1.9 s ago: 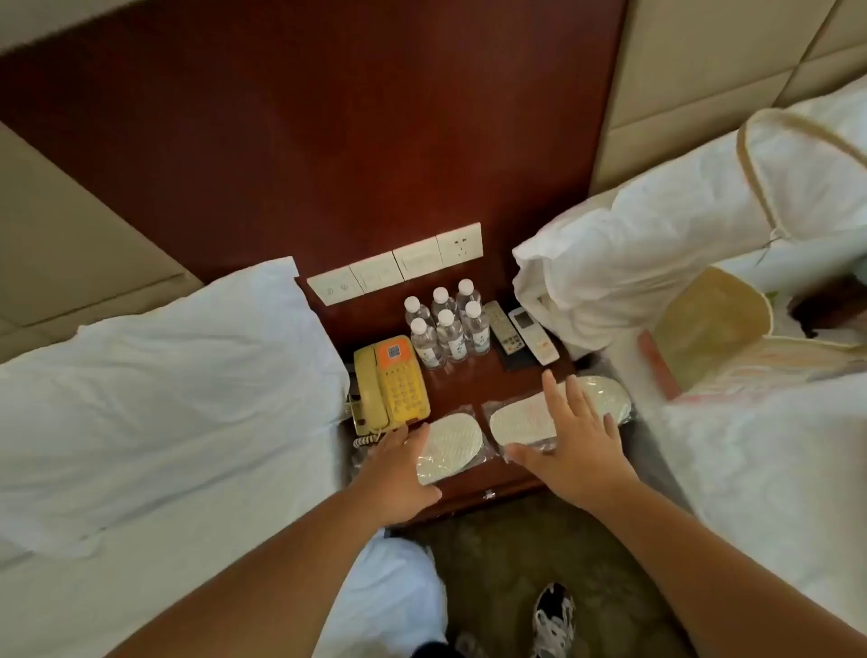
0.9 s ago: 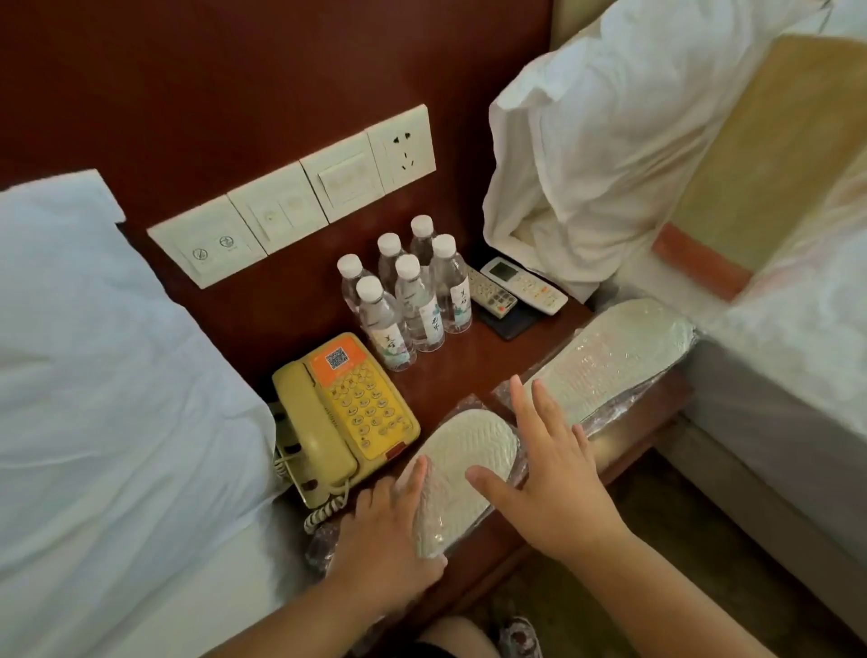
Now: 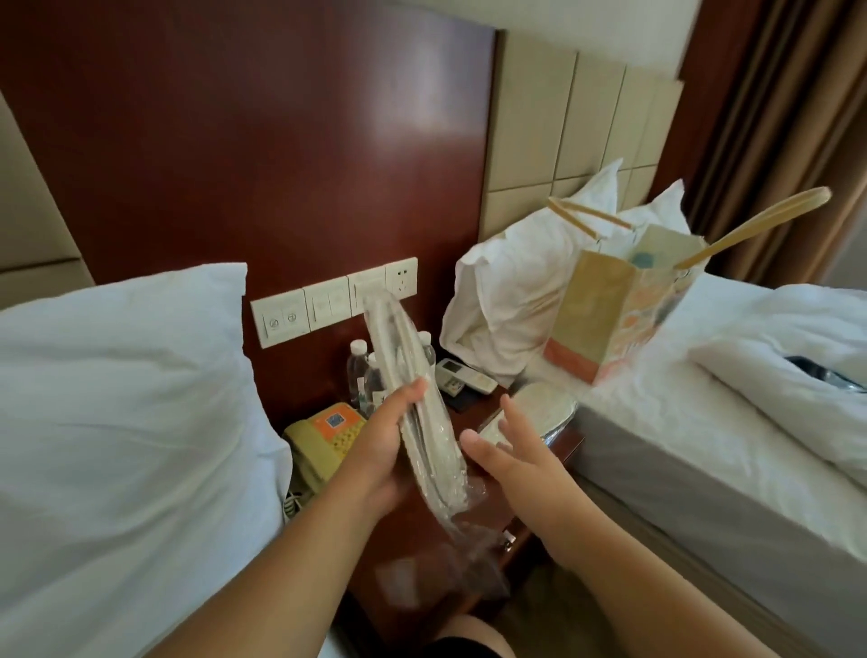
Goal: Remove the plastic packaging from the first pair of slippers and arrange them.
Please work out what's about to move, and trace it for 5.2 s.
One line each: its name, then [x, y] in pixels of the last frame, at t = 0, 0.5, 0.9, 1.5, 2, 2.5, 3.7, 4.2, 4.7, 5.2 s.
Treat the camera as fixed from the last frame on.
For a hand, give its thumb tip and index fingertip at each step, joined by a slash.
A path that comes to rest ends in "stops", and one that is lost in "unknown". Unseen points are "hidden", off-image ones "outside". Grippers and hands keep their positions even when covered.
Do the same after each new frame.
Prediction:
white slipper with white trim: [409, 407] [422, 411] [435, 435] [439, 408] [446, 388] [466, 416] hidden hidden [555, 515] [552, 464]
white slipper with white trim: [428, 403] [451, 400] [466, 418] [458, 390] [438, 398] [462, 426] [486, 452] [506, 486] [566, 490] [565, 439]
clear plastic slipper bag: [427, 427] [446, 424] [458, 447] [460, 418] [442, 417] [431, 418] [421, 433] [410, 454] [396, 477] [415, 505]
left hand: [436, 387]/[450, 396] [438, 371]/[474, 380] [444, 395]/[476, 395] [413, 373]/[453, 366] [423, 376]/[441, 370] [395, 380]/[402, 377] [442, 406]/[429, 402] [421, 434]/[414, 436] [391, 472]/[360, 454] [417, 498]/[371, 510]
right hand: [464, 426]/[504, 380] [466, 452]/[469, 427] [537, 415]/[533, 428] [496, 456]/[487, 453] [502, 485]/[509, 413] [533, 487]/[538, 425] [522, 477]/[530, 444] [533, 496]/[537, 473] [590, 489]/[584, 466] [596, 453]/[581, 428]

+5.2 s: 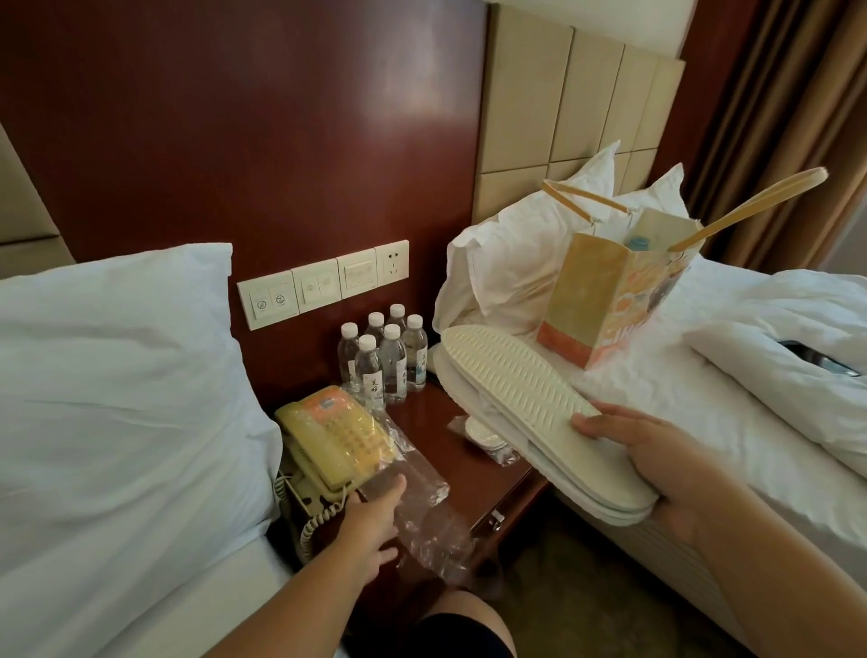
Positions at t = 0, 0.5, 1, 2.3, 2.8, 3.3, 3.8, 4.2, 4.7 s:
white slipper with white trim: [534, 441] [467, 427] [425, 394] [472, 402] [473, 391] [421, 422] [388, 492] [376, 521] [374, 524]
white slipper with white trim: [546, 417] [484, 402] [459, 392] [559, 379] [561, 381] [510, 419] [490, 445] [425, 449] [384, 472]
clear plastic slipper bag: [402, 484] [432, 512] stops
left hand: [404, 478]/[360, 489] [413, 388]/[427, 398] [461, 430]/[441, 383] [456, 393]/[414, 338] [500, 464]/[502, 456] [456, 463]/[444, 422] [417, 496]/[405, 471] [390, 508]/[386, 508] [361, 436]/[353, 434]
right hand: [576, 429]/[564, 407] [510, 414]/[509, 400] [443, 468]/[490, 382] [514, 398]/[553, 377] [529, 397]/[549, 389] [483, 425]/[528, 399] [498, 432]/[501, 416] [438, 433]/[434, 420] [389, 463]/[409, 450]

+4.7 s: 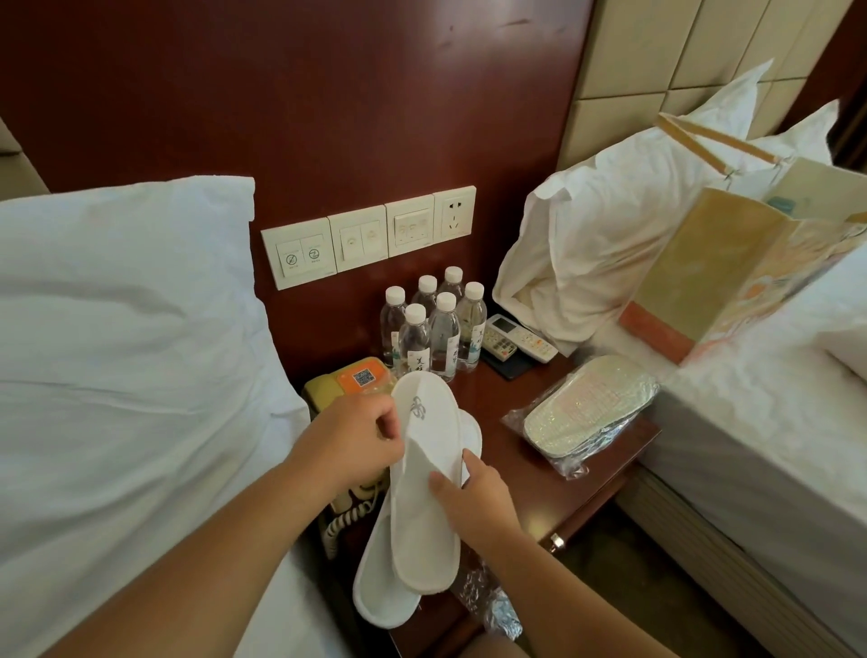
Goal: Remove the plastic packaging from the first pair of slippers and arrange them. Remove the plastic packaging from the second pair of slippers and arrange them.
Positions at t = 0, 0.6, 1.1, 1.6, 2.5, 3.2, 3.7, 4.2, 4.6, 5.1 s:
white slipper with dark trim: [589, 406] [589, 406] [602, 403] [647, 375] [685, 303] [528, 290] [526, 262] [560, 257] [493, 240] [556, 336]
clear plastic slipper bag: [584, 412] [584, 412] [594, 408] [640, 382] [667, 316] [575, 336] [561, 322] [594, 329] [538, 312] [594, 376]
left hand: [400, 439]/[391, 438] [485, 420]/[491, 418] [504, 425]/[506, 423] [613, 434]/[582, 400] [742, 432]/[731, 398] [611, 399]/[603, 373] [616, 401]/[598, 349] [644, 421]/[670, 392] [615, 421]/[573, 339] [567, 359]/[568, 346]
right hand: [432, 470]/[456, 450] [554, 438]/[590, 432] [558, 443]/[577, 457] [621, 431]/[628, 431] [771, 492]/[845, 405] [841, 434]/outside outside outside [821, 454]/[797, 459] [815, 498]/[767, 409]

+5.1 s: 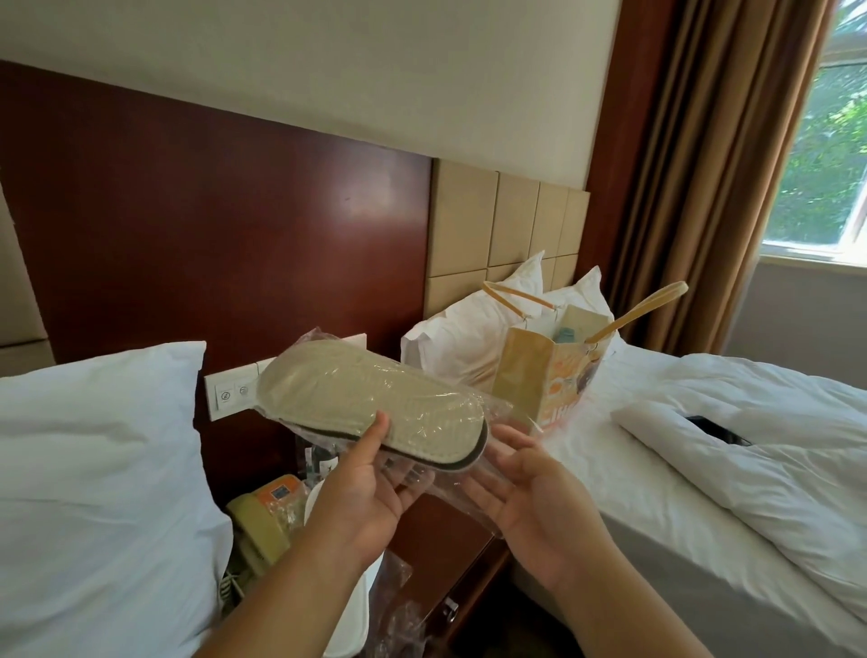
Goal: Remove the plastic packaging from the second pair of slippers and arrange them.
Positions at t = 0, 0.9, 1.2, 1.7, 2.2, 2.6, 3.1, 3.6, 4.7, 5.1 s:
white slipper with dark trim: hidden hidden hidden hidden hidden hidden hidden [535, 455] [511, 474] [514, 478]
white slipper with dark trim: [373, 403] [413, 440] [424, 451] [432, 467] [446, 482] [458, 483] [476, 494] [541, 438] [518, 459] [522, 465]
clear plastic slipper bag: [389, 417] [406, 439] [395, 431] [395, 449] [385, 460] [342, 445] [325, 449] [394, 458] [451, 512] [460, 552]
left hand: [392, 420]/[402, 419] [358, 411]/[356, 403] [330, 403]/[335, 398] [408, 453]/[405, 449] [371, 441]/[367, 443] [345, 429]/[355, 436] [368, 452]/[350, 444] [420, 491]/[387, 440] [457, 540]/[405, 464] [458, 590]/[461, 553]
right hand: [493, 463]/[479, 432] [487, 463]/[481, 457] [489, 473]/[488, 460] [473, 491]/[475, 480] [491, 503]/[488, 490] [505, 500]/[503, 487] [518, 510]/[519, 498] [583, 457]/[571, 456] [548, 474]/[540, 475] [550, 477]/[541, 479]

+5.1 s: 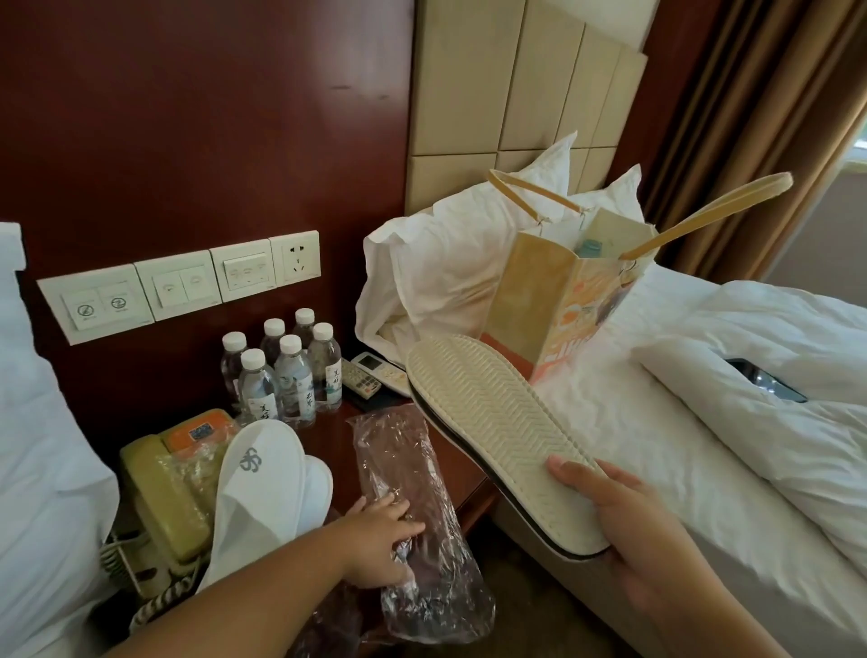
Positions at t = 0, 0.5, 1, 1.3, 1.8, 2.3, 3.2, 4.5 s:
white slipper with dark trim: [494, 459] [498, 456] [452, 435] [410, 431] [365, 429] [296, 466] [317, 544] [289, 496]
white slipper with dark trim: [509, 441] [511, 438] [468, 416] [431, 411] [410, 413] [513, 486] [501, 396] [493, 443]
clear plastic slipper bag: [421, 521] [415, 490] [419, 544] stops
left hand: [411, 571]/[424, 518] [387, 510]/[419, 479] [433, 444]/[435, 417] [412, 452]/[425, 411] [382, 507]/[373, 417] [261, 525]/[256, 387] [318, 552]/[155, 358] [351, 562]/[380, 536]
right hand: [550, 469]/[536, 460] [548, 465]/[533, 464] [504, 446]/[494, 444] [467, 457]/[468, 452] outside/[417, 423] [490, 518]/[654, 365] [422, 520]/[476, 366] [333, 559]/[479, 375]

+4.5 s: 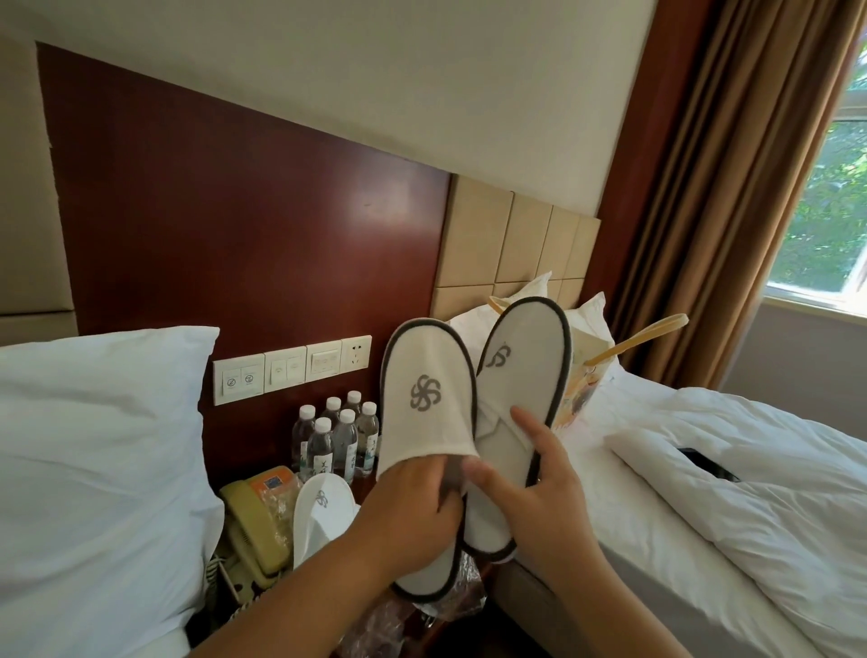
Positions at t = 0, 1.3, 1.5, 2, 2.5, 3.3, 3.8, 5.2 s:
white slipper with dark trim: [427, 457] [418, 448] [420, 452] [414, 457] [455, 460] [507, 486] [541, 414] [535, 441]
white slipper with dark trim: [515, 425] [515, 459] [516, 464] [517, 483] [518, 484] [439, 473] [407, 389] [441, 424]
left hand: [454, 484]/[465, 476] [475, 457]/[455, 484] [495, 479]/[460, 495] [471, 460]/[445, 454] [503, 478]/[491, 424] [413, 423]/[419, 435] [380, 362]/[384, 372] [433, 426]/[421, 404]
right hand: [464, 459]/[507, 405] [548, 466]/[558, 422] [534, 469]/[539, 450] [548, 467]/[535, 447] [518, 481]/[493, 464] [535, 440]/[521, 418] [561, 425]/[568, 390] [532, 434]/[572, 402]

